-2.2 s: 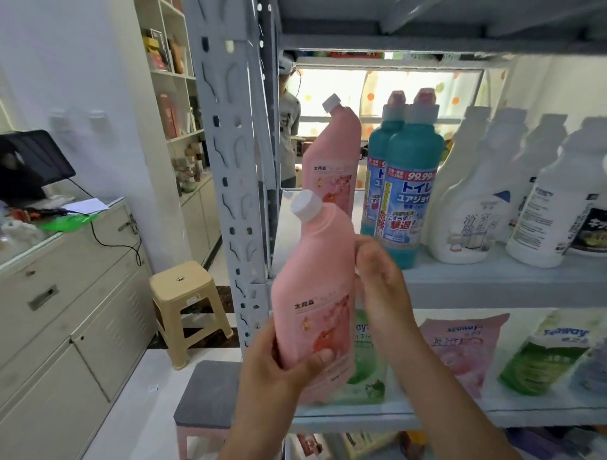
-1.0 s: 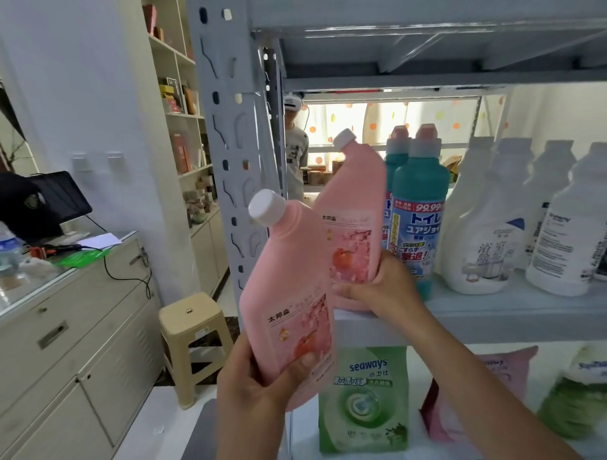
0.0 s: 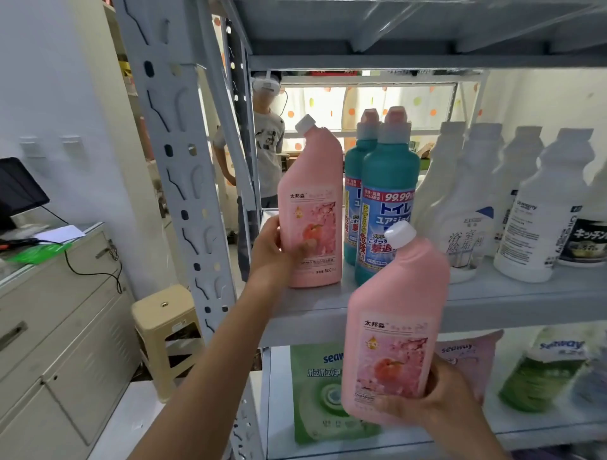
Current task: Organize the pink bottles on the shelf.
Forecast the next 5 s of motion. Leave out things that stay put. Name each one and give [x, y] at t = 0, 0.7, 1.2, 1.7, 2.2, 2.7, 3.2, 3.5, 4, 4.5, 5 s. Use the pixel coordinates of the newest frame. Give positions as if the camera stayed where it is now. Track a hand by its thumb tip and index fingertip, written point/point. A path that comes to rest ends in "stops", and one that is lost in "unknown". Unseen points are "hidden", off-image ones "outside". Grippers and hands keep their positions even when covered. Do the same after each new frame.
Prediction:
pink angled-neck bottle: [396, 332] [386, 365] [364, 394] [326, 404] [341, 434] [351, 420] [352, 411] [352, 407] [355, 405] [372, 401] [373, 398]
small white bottle cap: [400, 234] [388, 263] [353, 291] [297, 310] [313, 322] [320, 324] [316, 322] [314, 322] [308, 319] [327, 315] [331, 312]
left hand: [316, 242]/[299, 221] [380, 338]/[356, 298] [390, 373]/[349, 339] [350, 363]/[333, 314] [307, 306]/[322, 297] [327, 320]/[331, 298] [329, 329]/[310, 300] [326, 329]/[310, 306] [343, 315]/[300, 305] [344, 316]/[325, 291] [339, 314]/[336, 286]
right hand: [380, 441]/[376, 364] outside/[364, 390] outside/[341, 435] outside/[342, 399] outside/[348, 433] outside/[366, 415] outside/[372, 403] [339, 459]/[373, 399] [334, 443]/[377, 393] [349, 441]/[393, 397] [353, 438]/[395, 396]

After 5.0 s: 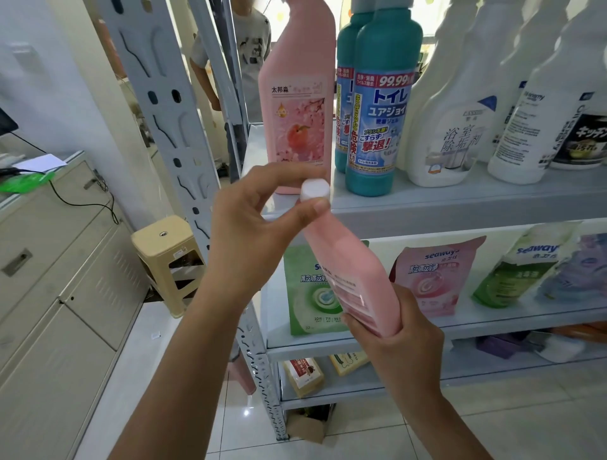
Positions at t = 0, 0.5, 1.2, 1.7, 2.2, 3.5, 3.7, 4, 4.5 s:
pink angled-neck bottle: [355, 270] [358, 269] [361, 269] [354, 273] [355, 275] [352, 274] [350, 274] [366, 275] [355, 301]
small white bottle cap: [315, 191] [315, 189] [316, 197] [306, 200] [296, 204] [284, 228] [274, 224] [288, 203] [298, 224]
left hand: [325, 199]/[322, 172] [332, 192]/[333, 150] [329, 211]/[335, 179] [337, 203]/[304, 162] [317, 187]/[292, 190] [297, 244]/[296, 217] [296, 210]/[273, 222] [304, 207]/[292, 191] [287, 210]/[312, 233]
right hand: [338, 317]/[378, 282] [344, 314]/[379, 281] [349, 312]/[382, 279] [346, 313]/[381, 278] [350, 312]/[379, 281] [363, 308]/[392, 279] [359, 296]/[392, 275] [362, 310]/[388, 284] [348, 384]/[340, 329]

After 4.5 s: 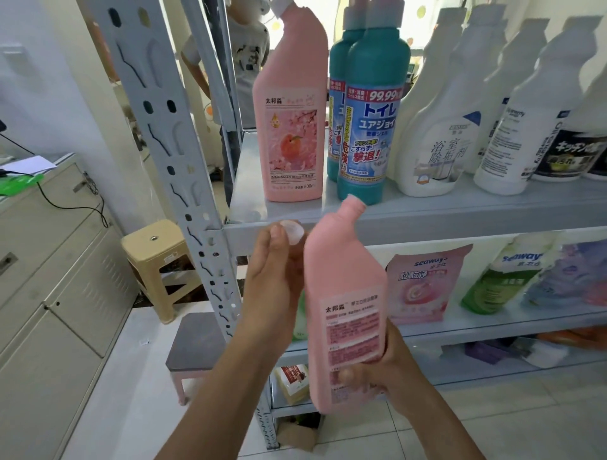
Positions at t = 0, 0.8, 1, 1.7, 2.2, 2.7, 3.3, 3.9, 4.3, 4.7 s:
pink angled-neck bottle: [345, 308] [353, 322] [357, 320] [358, 314] [359, 305] [359, 301] [349, 302] [344, 303] [348, 313] [354, 335]
small white bottle cap: [290, 232] [322, 202] [337, 208] [336, 211] [340, 199] [343, 196] [332, 195] [321, 193] [326, 201] [327, 239]
left hand: [279, 218]/[304, 241] [320, 188]/[328, 200] [345, 217]/[342, 197] [331, 225]/[334, 177] [349, 207]/[340, 155] [340, 203]/[298, 125] [334, 198]/[298, 124] [332, 204]/[299, 124] [359, 235]/[339, 189] [364, 282]/[360, 281]
right hand: [337, 391]/[330, 336] [325, 380]/[317, 333] [337, 373]/[323, 327] [357, 372]/[336, 330] [354, 365]/[333, 321] [355, 363]/[337, 323] [344, 363]/[324, 321] [350, 367]/[327, 327] [345, 375]/[323, 331] [358, 436]/[341, 375]

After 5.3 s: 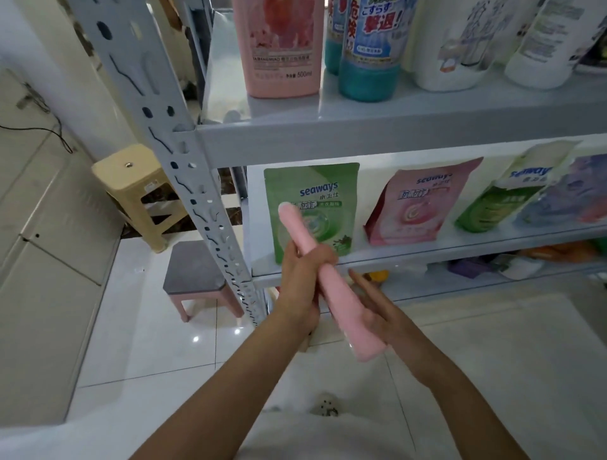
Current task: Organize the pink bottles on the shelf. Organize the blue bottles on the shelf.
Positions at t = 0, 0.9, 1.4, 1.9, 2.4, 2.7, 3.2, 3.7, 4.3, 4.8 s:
pink angled-neck bottle: [332, 285] [313, 264] [378, 239] outside outside outside outside [285, 11] stops
small white bottle cap: [286, 211] [264, 177] [402, 169] outside outside outside outside outside outside hidden
teal bottle with blue label: [375, 43] [375, 43] [375, 43] [375, 43] [375, 43] [375, 43] [375, 43] [375, 43] outside [333, 238]
left hand: [342, 255]/[327, 239] [289, 216]/[319, 229] [367, 276]/[367, 220] [244, 164]/[243, 113] [253, 155]/[250, 115] [258, 155]/[252, 116] [255, 154]/[251, 113] [264, 156]/[274, 107] [267, 160]/[283, 109] [342, 117]/[355, 112]
right hand: [355, 311]/[343, 271] [314, 343]/[322, 279] [345, 314]/[358, 265] [333, 135]/[364, 83] [278, 75]/[299, 24] [283, 94]/[312, 40] [288, 100]/[305, 66] [333, 72]/[361, 42] [354, 66]/[406, 27] [341, 326]/[333, 253]

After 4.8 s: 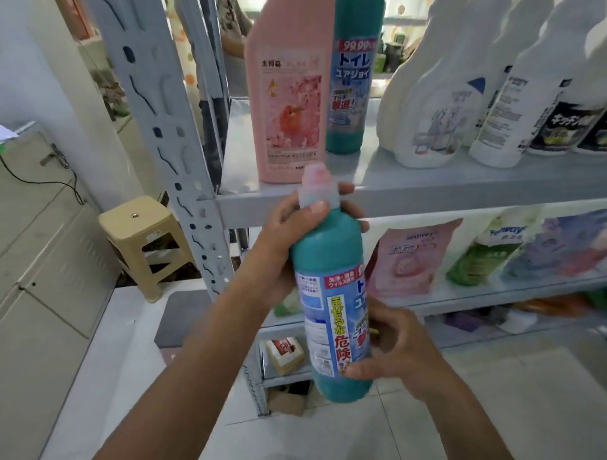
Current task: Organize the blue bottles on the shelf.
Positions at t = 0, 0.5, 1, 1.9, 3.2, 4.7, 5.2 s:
teal bottle with blue label: [331, 294] [300, 320] [301, 322] [317, 329] [362, 328] [380, 187] [320, 153]
left hand: [337, 202]/[348, 191] [317, 223]/[306, 233] [316, 218]/[305, 238] [333, 190]/[311, 225] [316, 174]/[305, 192] [433, 220]/[373, 155] [366, 162]/[313, 115]
right hand: [340, 379]/[331, 307] [302, 400]/[294, 345] [302, 391]/[293, 330] [310, 389]/[303, 326] [390, 332]/[306, 363] [378, 256]/[372, 183] [331, 63]/[378, 13]

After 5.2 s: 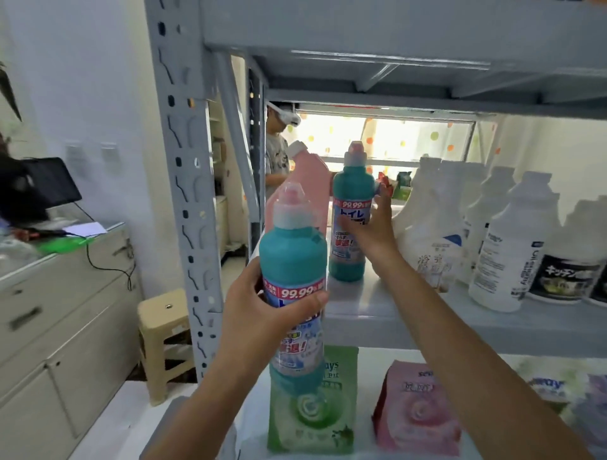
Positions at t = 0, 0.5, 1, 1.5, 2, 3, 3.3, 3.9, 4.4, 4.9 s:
teal bottle with blue label: [293, 294] [296, 283] [369, 228] [371, 226] [356, 295] stops
teal bottle with blue label: [351, 213] [361, 230] [459, 282] [455, 344] [452, 371] outside outside outside outside outside
left hand: [328, 305]/[299, 261] [332, 294]/[303, 253] [403, 246]/[366, 209] [393, 280]/[366, 237] [409, 303]/[370, 261] [399, 363]/[390, 371] [384, 409]/[378, 414] [382, 427]/[376, 437] [367, 407]/[367, 423] [375, 401]/[374, 411]
right hand: [334, 214]/[372, 183] [334, 241]/[366, 216] [415, 305]/[457, 271] [422, 375]/[459, 331] [440, 417]/[446, 357] outside outside outside outside outside

